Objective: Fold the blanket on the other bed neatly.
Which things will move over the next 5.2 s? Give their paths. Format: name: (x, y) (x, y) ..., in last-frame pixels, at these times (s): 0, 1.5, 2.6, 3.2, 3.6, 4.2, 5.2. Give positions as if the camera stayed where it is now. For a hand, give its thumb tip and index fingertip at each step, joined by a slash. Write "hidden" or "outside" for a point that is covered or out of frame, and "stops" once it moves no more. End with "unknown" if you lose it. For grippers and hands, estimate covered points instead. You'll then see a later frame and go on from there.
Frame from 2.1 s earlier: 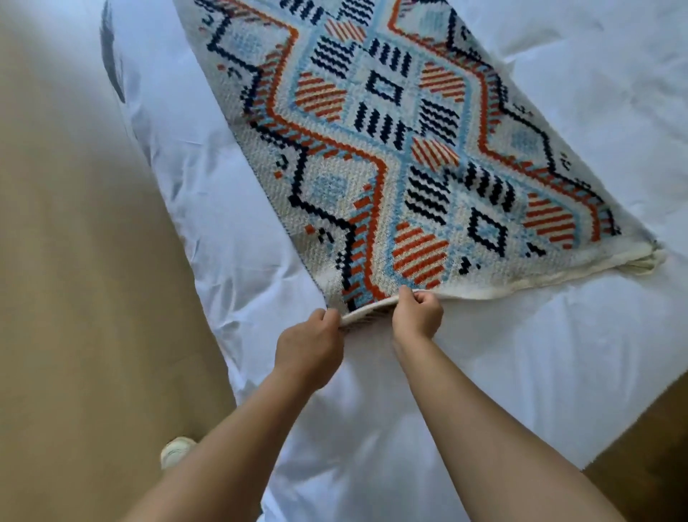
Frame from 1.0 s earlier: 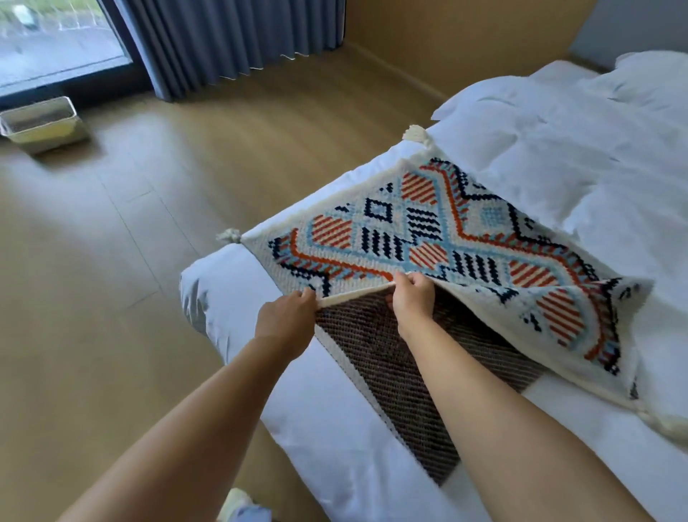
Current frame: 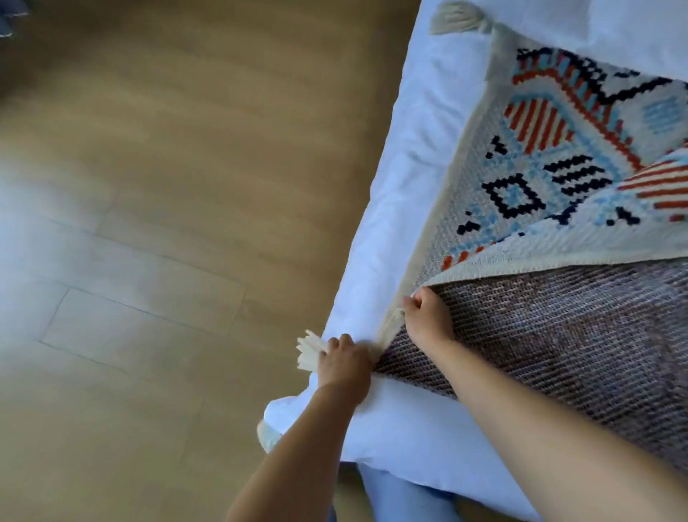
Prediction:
patterned woven blanket with tassels: (559, 258) (618, 172) (626, 125) (634, 162) (631, 147) (626, 149) (620, 185)
left hand: (352, 360)/(359, 353) (543, 39)/(546, 50) (602, 40)/(582, 40) (586, 60)/(572, 49) (506, 60)/(506, 46) (566, 74)/(577, 70) (592, 62)/(593, 58)
right hand: (406, 295)/(413, 310) (561, 89)/(550, 94) (661, 78)/(663, 69) (641, 104)/(651, 108) (543, 49)/(554, 58) (652, 127)/(648, 134) (528, 71)/(533, 72)

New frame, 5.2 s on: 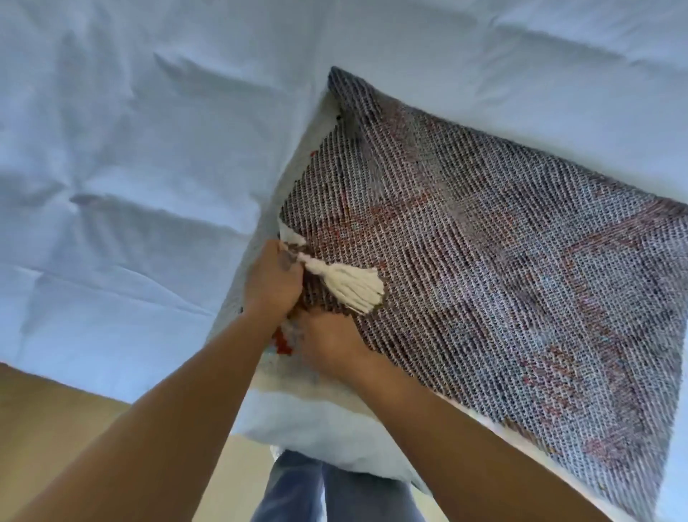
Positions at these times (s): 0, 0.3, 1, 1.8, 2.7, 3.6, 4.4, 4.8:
patterned woven blanket with tassels: (484, 280) (438, 287) (418, 305) (464, 291) (543, 298) (501, 287) (357, 259) (350, 264)
left hand: (299, 256)/(288, 248) (196, 370)/(180, 331) (183, 396)/(179, 376) (376, 417)/(373, 391) (630, 384)/(612, 376) (597, 290)/(584, 300) (277, 211)/(273, 216) (249, 348)/(248, 332)
right hand: (298, 329)/(288, 312) (269, 385)/(251, 350) (260, 411)/(253, 365) (427, 451)/(419, 434) (623, 430)/(617, 424) (556, 374)/(568, 384) (235, 296)/(250, 295) (231, 382)/(245, 363)

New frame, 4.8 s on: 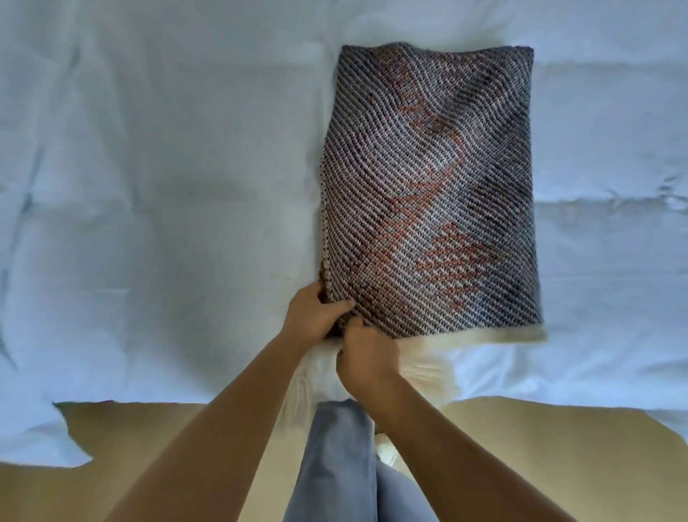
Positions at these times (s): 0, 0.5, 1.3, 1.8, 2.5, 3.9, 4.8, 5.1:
patterned woven blanket with tassels: (430, 194) (431, 208) (424, 180) (420, 171) (421, 182) (430, 176) (420, 183) (420, 195)
left hand: (353, 302)/(343, 291) (332, 302)/(323, 314) (363, 72)/(354, 98) (368, 59)/(348, 15) (388, 72)/(372, 43) (403, 234)/(382, 196) (407, 98)/(386, 81) (408, 105)/(385, 85)
right hand: (348, 337)/(352, 320) (325, 363)/(330, 348) (363, 133)/(372, 111) (387, 81)/(402, 59) (466, 82)/(488, 57) (462, 238)/(483, 214) (451, 104)/(460, 67) (452, 101)/(471, 85)

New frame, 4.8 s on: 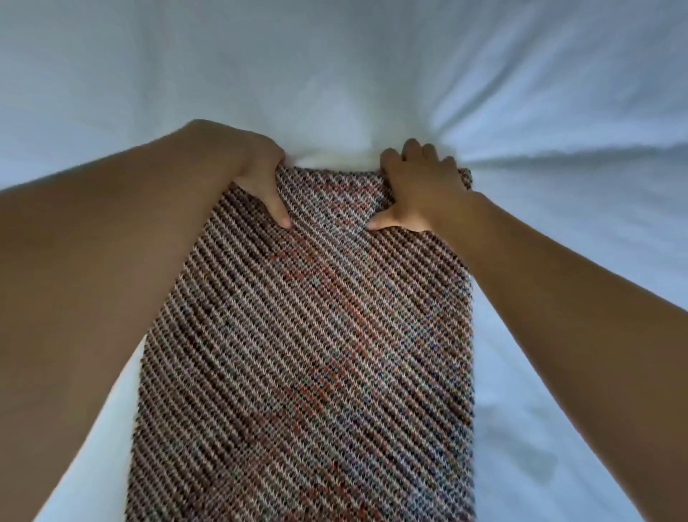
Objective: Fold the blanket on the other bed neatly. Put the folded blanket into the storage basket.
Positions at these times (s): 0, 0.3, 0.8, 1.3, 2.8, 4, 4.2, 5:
patterned woven blanket with tassels: (317, 350) (312, 378) outside outside (310, 507) hidden hidden hidden
left hand: (289, 230)/(278, 179) (296, 233)/(257, 208) (125, 412)/(114, 389) outside outside unknown
right hand: (366, 222)/(384, 158) (366, 220)/(396, 193) (447, 417)/(476, 414) outside outside/(390, 502) unknown

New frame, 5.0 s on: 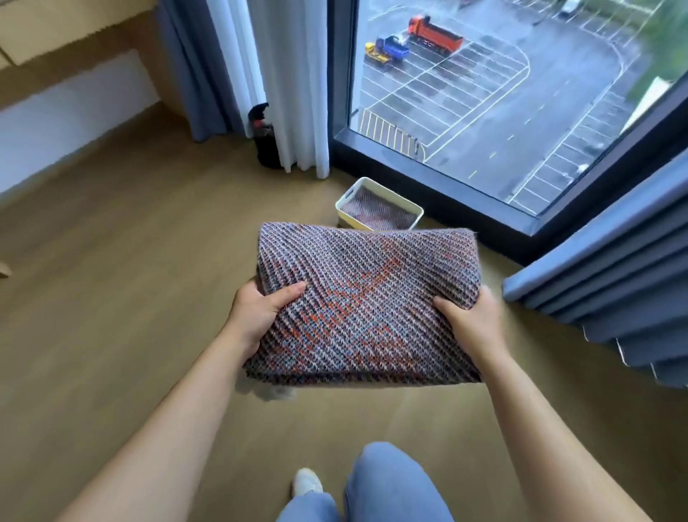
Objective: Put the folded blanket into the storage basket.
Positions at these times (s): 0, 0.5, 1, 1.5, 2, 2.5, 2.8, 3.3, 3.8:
patterned woven blanket with tassels: (368, 303) (407, 176) (405, 159) (388, 198) (382, 208) (381, 211) stops
left hand: (304, 285)/(294, 280) (357, 158)/(356, 152) (369, 149)/(374, 144) (357, 190)/(361, 186) (353, 198)/(354, 188) (362, 217)/(360, 193) (361, 225)/(361, 200) (369, 212)/(380, 193) (370, 212)/(378, 196)
right hand: (433, 295)/(449, 284) (451, 178)/(465, 183) (427, 168)/(437, 170) (406, 209)/(413, 209) (400, 223)/(405, 226) (378, 229)/(403, 215) (376, 235)/(401, 223) (378, 220)/(393, 204) (379, 220)/(392, 207)

